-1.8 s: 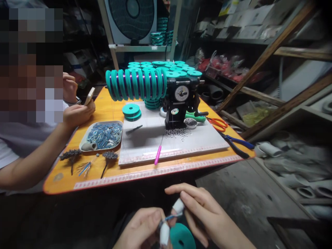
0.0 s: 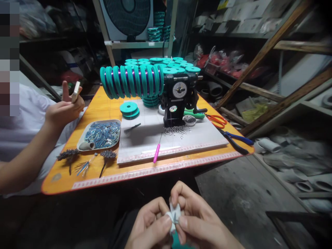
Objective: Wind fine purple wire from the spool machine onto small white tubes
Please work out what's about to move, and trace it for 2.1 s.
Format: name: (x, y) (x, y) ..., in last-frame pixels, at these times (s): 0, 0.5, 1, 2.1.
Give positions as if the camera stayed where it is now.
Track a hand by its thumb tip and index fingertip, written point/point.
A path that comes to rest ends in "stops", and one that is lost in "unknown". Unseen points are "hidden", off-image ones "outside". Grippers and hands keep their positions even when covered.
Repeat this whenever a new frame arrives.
right hand: (179, 218)/(175, 207) (174, 215)/(173, 209) (177, 217)/(177, 201) (181, 207)/(177, 198)

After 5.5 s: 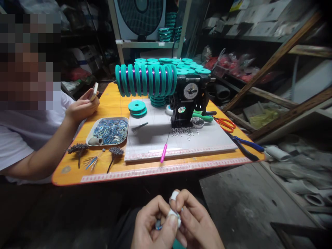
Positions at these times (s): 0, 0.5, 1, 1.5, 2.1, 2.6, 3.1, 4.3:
thin blue threader with small white tubes: hidden hidden hidden (155, 217) (155, 216) (156, 215) (142, 205) (87, 219)
fine wire with small threaded tubes: hidden hidden (176, 205) (176, 208) (174, 205) (173, 203) (163, 197) (150, 197)
right hand: (183, 208)/(177, 212) (181, 206)/(175, 211) (176, 206)/(177, 207) (179, 208)/(175, 209) (180, 207)/(173, 206) (179, 203)/(174, 206) (179, 200)/(174, 196) unknown

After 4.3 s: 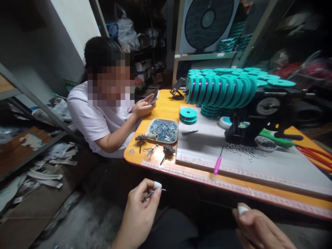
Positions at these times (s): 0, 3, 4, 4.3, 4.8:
fine wire with small threaded tubes: (207, 202) hidden hidden hidden outside
left hand: (162, 187)/(161, 194) outside outside (179, 241)/outside outside

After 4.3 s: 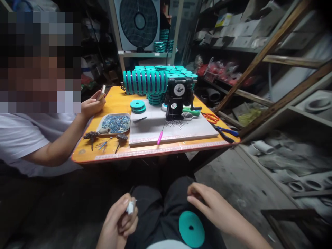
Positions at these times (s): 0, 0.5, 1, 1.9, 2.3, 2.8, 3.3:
teal plastic spool: (191, 229) (208, 207) (197, 223) (190, 228) hidden hidden hidden
fine wire with small threaded tubes: hidden (192, 209) hidden hidden (140, 205) (137, 208) (137, 212)
left hand: (132, 199)/(126, 216) (150, 231)/(150, 242) unknown
right hand: (189, 199)/(188, 200) (207, 205)/(205, 198) (196, 212)/(194, 206) (141, 236)/(136, 235) (144, 207)/(144, 210) (143, 209)/(138, 210) (140, 209)/(141, 221)

